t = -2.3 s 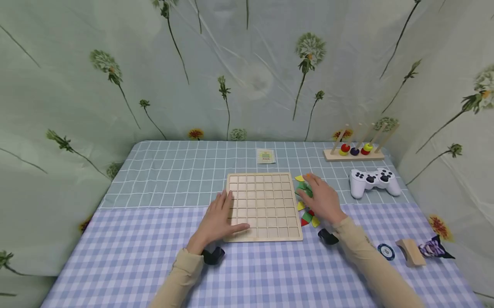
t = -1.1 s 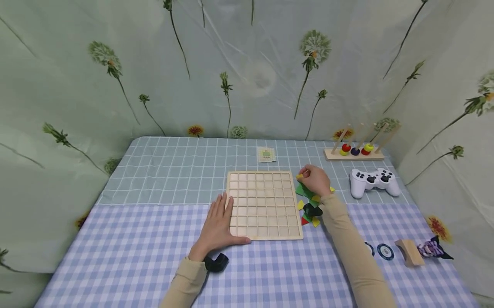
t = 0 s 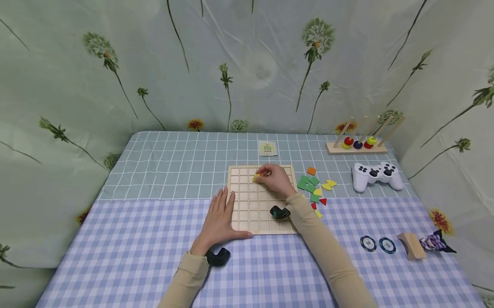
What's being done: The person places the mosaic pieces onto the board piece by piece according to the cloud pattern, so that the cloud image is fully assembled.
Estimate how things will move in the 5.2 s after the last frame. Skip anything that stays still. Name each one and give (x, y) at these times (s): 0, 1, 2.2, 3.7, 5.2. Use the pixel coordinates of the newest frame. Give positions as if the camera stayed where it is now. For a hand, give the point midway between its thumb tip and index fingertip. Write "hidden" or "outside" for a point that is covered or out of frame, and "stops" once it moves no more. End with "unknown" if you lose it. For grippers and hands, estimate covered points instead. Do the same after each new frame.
orange square mosaic piece: (312, 171) (312, 171) (311, 170) (266, 174) (261, 178)
right hand: (253, 177) (251, 179) (309, 169) (264, 176) (279, 175)

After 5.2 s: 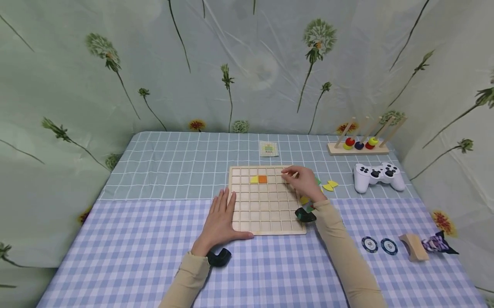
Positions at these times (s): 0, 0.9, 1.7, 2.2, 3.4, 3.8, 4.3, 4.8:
yellow mosaic piece: (333, 184) (334, 184) (339, 192) (336, 195) (272, 179) stops
right hand: (280, 175) (333, 186) (342, 197) (336, 197) (269, 178) (270, 179) (296, 179) (329, 188)

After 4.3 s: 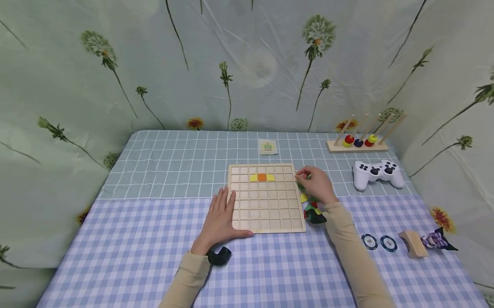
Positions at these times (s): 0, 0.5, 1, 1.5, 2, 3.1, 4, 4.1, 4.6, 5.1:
yellow mosaic piece: (327, 185) (327, 184) (328, 185) (317, 179) (280, 177) (244, 187) stops
right hand: (295, 177) (328, 186) (328, 188) (314, 180) (278, 178) (242, 185) (258, 184) (266, 181) (300, 177) (303, 178)

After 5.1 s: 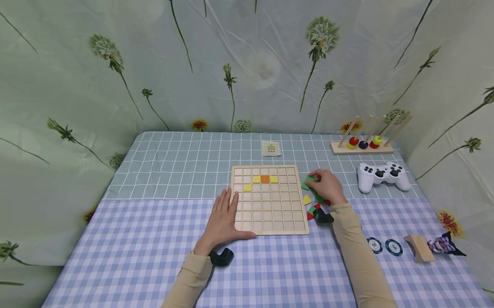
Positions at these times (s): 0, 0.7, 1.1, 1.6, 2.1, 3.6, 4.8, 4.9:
green square mosaic piece: (310, 180) (311, 178) (292, 179) (262, 185) (256, 187) stops
green square mosaic piece: (305, 186) (305, 186) (305, 186) (305, 186) (305, 186) (306, 185) (301, 181) (294, 179)
right hand: (307, 180) (309, 179) (290, 181) (261, 184) (255, 185) (305, 184) (298, 182) (292, 182)

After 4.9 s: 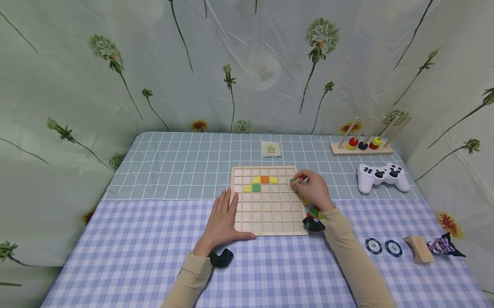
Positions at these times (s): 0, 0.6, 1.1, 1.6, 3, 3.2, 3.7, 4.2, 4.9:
green square mosaic piece: (294, 180) (264, 187) stops
green square mosaic piece: (316, 189) (316, 189) (316, 189) (316, 189) (315, 189) (314, 188) (301, 182) (278, 187) (274, 187)
right hand: (292, 183) (264, 185) (264, 186) (269, 189) (316, 191) (315, 190) (299, 185) (276, 188) (274, 186)

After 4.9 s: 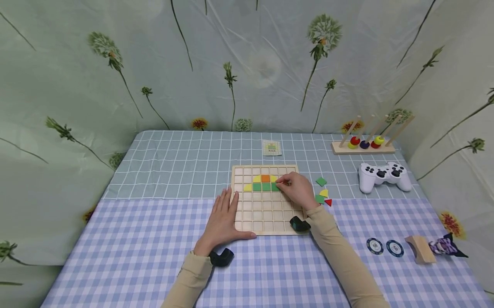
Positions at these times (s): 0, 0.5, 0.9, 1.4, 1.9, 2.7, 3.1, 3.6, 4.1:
yellow mosaic piece: (324, 193) (324, 193) (324, 193) (324, 193) (323, 193) (323, 194) (324, 194) (324, 189) (299, 184)
right hand: (274, 185) (275, 187) (290, 191) (319, 195) (324, 195) (326, 196) (325, 197) (322, 191) (297, 186)

